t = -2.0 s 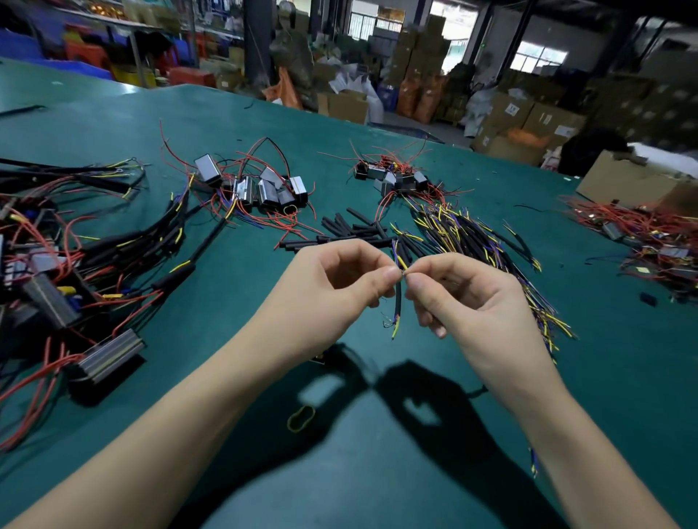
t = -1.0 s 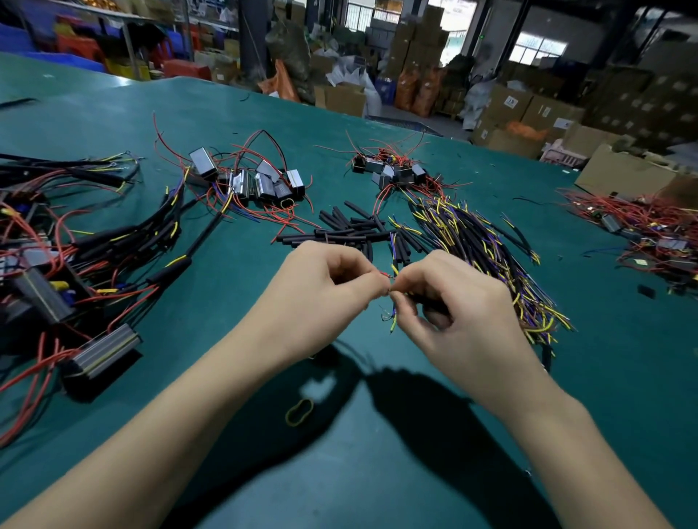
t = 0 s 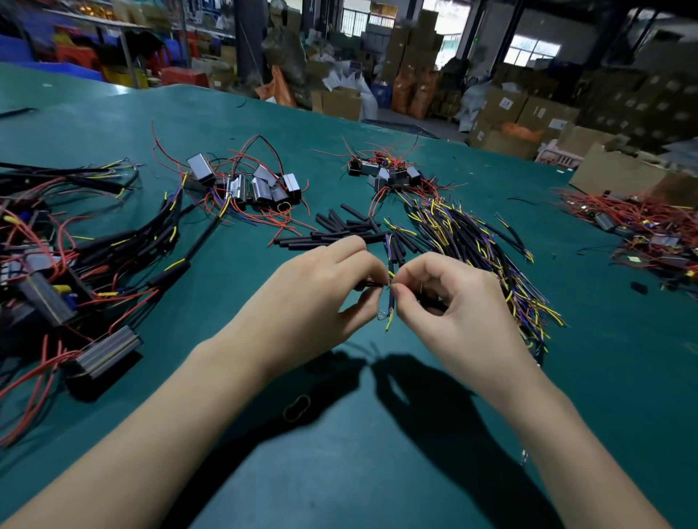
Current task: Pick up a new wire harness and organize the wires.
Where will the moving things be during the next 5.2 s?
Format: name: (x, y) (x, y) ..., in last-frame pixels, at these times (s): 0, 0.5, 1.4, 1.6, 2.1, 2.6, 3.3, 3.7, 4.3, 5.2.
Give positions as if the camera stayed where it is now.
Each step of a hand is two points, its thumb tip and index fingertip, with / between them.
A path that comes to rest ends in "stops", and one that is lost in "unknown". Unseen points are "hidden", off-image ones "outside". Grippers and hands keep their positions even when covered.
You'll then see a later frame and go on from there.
wire harness with black sleeves and yellow leads: (384, 284) (379, 280) (386, 283) (384, 279) (365, 281) (376, 276) (375, 279) (376, 287) (395, 303) (373, 308)
left hand: (376, 288)/(378, 284) (376, 285)/(379, 294) (378, 278)/(377, 292) (381, 273)/(377, 291) (348, 295)/(347, 286) (376, 285)/(372, 282) (384, 290)/(374, 280) (389, 295)/(387, 288) (396, 287)/(386, 261) (360, 296)/(349, 323)
right hand: (390, 285)/(393, 291) (394, 268)/(393, 279) (397, 282)/(395, 287) (396, 276)/(394, 283) (402, 281)/(392, 281) (393, 281)/(385, 282) (402, 288)/(395, 264) (404, 292)/(402, 264) (401, 304)/(392, 289) (408, 305)/(392, 279)

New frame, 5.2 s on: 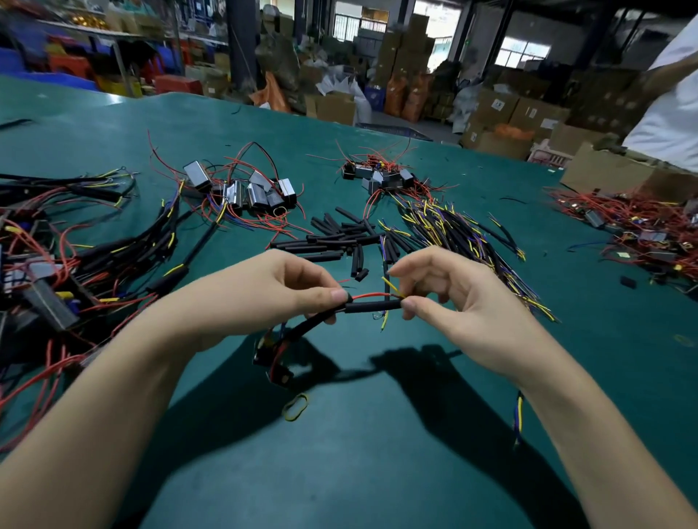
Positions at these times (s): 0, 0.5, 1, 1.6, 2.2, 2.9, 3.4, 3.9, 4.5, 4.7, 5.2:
wire harness with black sleeves and yellow leads: (369, 307) (364, 311) (384, 305) (390, 305) (390, 284) (377, 285) (369, 294) (363, 301) (356, 303) (354, 303) (358, 296)
left hand: (355, 294)/(345, 321) (357, 302)/(357, 319) (385, 300)/(383, 300) (383, 297)/(391, 293) (385, 275)/(388, 287) (377, 275)/(384, 276) (373, 282)/(375, 282) (370, 288)/(354, 262) (376, 286)/(355, 267) (382, 277)/(359, 267) (353, 289)/(345, 304)
right hand: (402, 303)/(386, 278) (399, 308)/(396, 305) (395, 305)/(395, 300) (397, 295)/(391, 298) (400, 276)/(393, 273) (406, 286)/(405, 285) (406, 287)/(401, 286) (406, 290)/(402, 287) (410, 286)/(406, 283) (404, 288)/(403, 284) (414, 286)/(411, 282)

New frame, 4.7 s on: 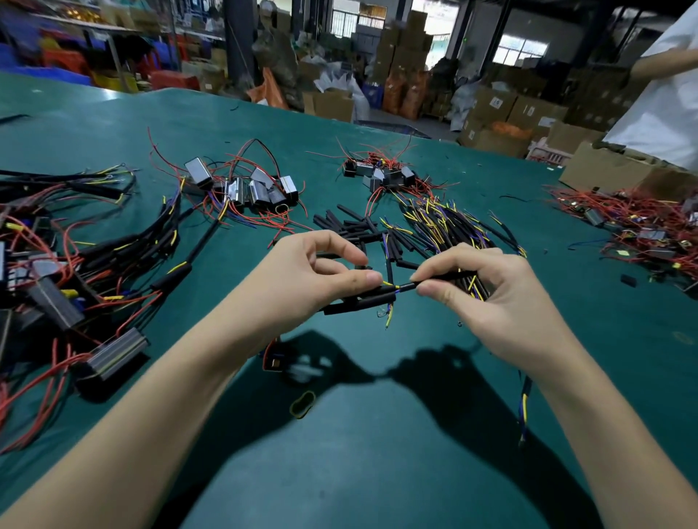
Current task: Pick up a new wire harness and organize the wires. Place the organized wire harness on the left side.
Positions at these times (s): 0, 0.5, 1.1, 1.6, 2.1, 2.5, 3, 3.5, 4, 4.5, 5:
wire harness with black sleeves and yellow leads: (364, 302) (367, 295) (340, 241) (165, 120) (164, 227) (140, 209) (162, 278) (179, 296) stops
silver module harness with red and black wires: (274, 191) (274, 191) (274, 191) (274, 191) (274, 191) (274, 191) (274, 191) (274, 191) (274, 193) (279, 146) (321, 238)
left hand: (391, 275)/(367, 266) (361, 288)/(352, 303) (328, 339)/(321, 298) (224, 250)/(200, 271) (204, 299)/(147, 285) (138, 284)/(156, 204) (191, 319)/(184, 311) (309, 239)/(289, 268) (295, 236)/(273, 264) (279, 215)/(273, 240) (255, 159)/(279, 154)
right hand: (411, 287)/(411, 283) (420, 284)/(418, 281) (399, 205)/(396, 192) (304, 103)/(301, 83) (237, 208)/(231, 204) (214, 205)/(204, 200) (229, 258)/(198, 250) (303, 163)/(294, 152) (256, 135)/(254, 134) (287, 53)/(284, 57) (326, 132)/(328, 130)

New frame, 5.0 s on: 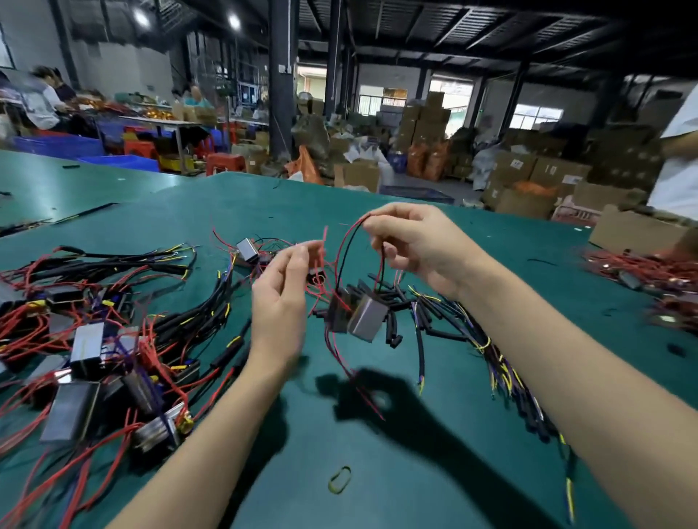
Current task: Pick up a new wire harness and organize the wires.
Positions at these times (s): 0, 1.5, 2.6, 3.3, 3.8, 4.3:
silver module harness with red and black wires: (357, 314) (330, 378) (333, 388) (337, 400) (337, 402) (332, 404)
short black sleeve tube: hidden hidden (390, 316) (418, 303) (405, 314) (397, 328)
left hand: (303, 250)/(323, 245) (343, 288)/(354, 288) (360, 310)/(367, 313) (384, 329)/(386, 328) (391, 335)/(385, 327) (385, 362)/(380, 349)
right hand: (362, 227)/(363, 226) (403, 364)/(411, 376) (390, 316)/(408, 324) (430, 291)/(428, 291) (409, 304)/(409, 301) (403, 311)/(407, 319)

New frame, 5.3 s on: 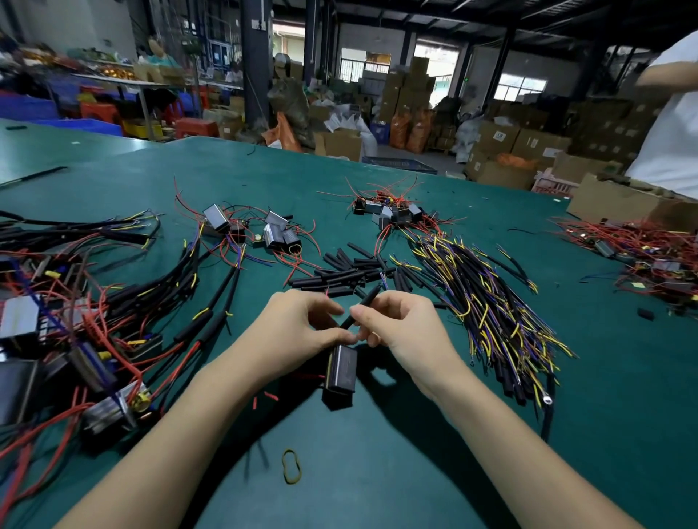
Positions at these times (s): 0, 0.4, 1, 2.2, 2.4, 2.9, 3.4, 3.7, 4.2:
silver module harness with red and black wires: (340, 368) (340, 369) (340, 367) (328, 370) (330, 373) (317, 374) stops
short black sleeve tube: (361, 307) (363, 306) (337, 310) (346, 301) (361, 305) (324, 304) (313, 291) stops
short black sleeve tube: hidden hidden hidden (426, 309) (425, 309) (431, 316) (439, 299) (428, 299) (428, 300)
left hand: (356, 335)/(351, 321) (358, 325)/(347, 331) (370, 338)/(365, 330) (373, 315)/(383, 306) (382, 322)/(376, 295) (383, 317)/(383, 323) (371, 295)/(370, 307) (370, 292)/(370, 304) (368, 291)/(368, 302)
right hand: (351, 310)/(360, 321) (368, 285)/(368, 293) (344, 273)/(339, 285) (399, 299)/(397, 302) (394, 297)/(394, 308) (400, 319)/(406, 328) (437, 291)/(433, 285) (430, 293)/(418, 287) (428, 292)/(419, 292)

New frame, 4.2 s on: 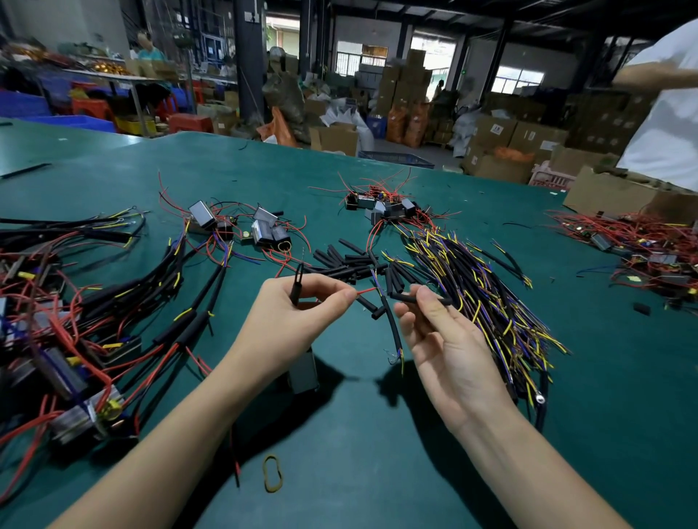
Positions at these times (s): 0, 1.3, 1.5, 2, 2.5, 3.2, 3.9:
silver module harness with red and black wires: (303, 372) (313, 377) (316, 377) (349, 373) (364, 372) (357, 386) (357, 389)
short black sleeve tube: (296, 290) (333, 309) (333, 307) (359, 309) (369, 304) (365, 316) (362, 321)
short black sleeve tube: (417, 299) (406, 302) (406, 304) (414, 294) (404, 306) (386, 314) (378, 324)
left hand: (354, 290)/(354, 301) (378, 319)/(371, 321) (382, 331)/(370, 288) (363, 334)/(369, 335) (383, 330)/(383, 320) (374, 346)/(360, 335) (376, 350)/(356, 340)
right hand: (417, 290)/(408, 290) (398, 290)/(399, 317) (397, 289)/(401, 316) (404, 282)/(406, 307) (376, 310)/(376, 331) (369, 321)/(357, 326) (386, 306)/(385, 305)

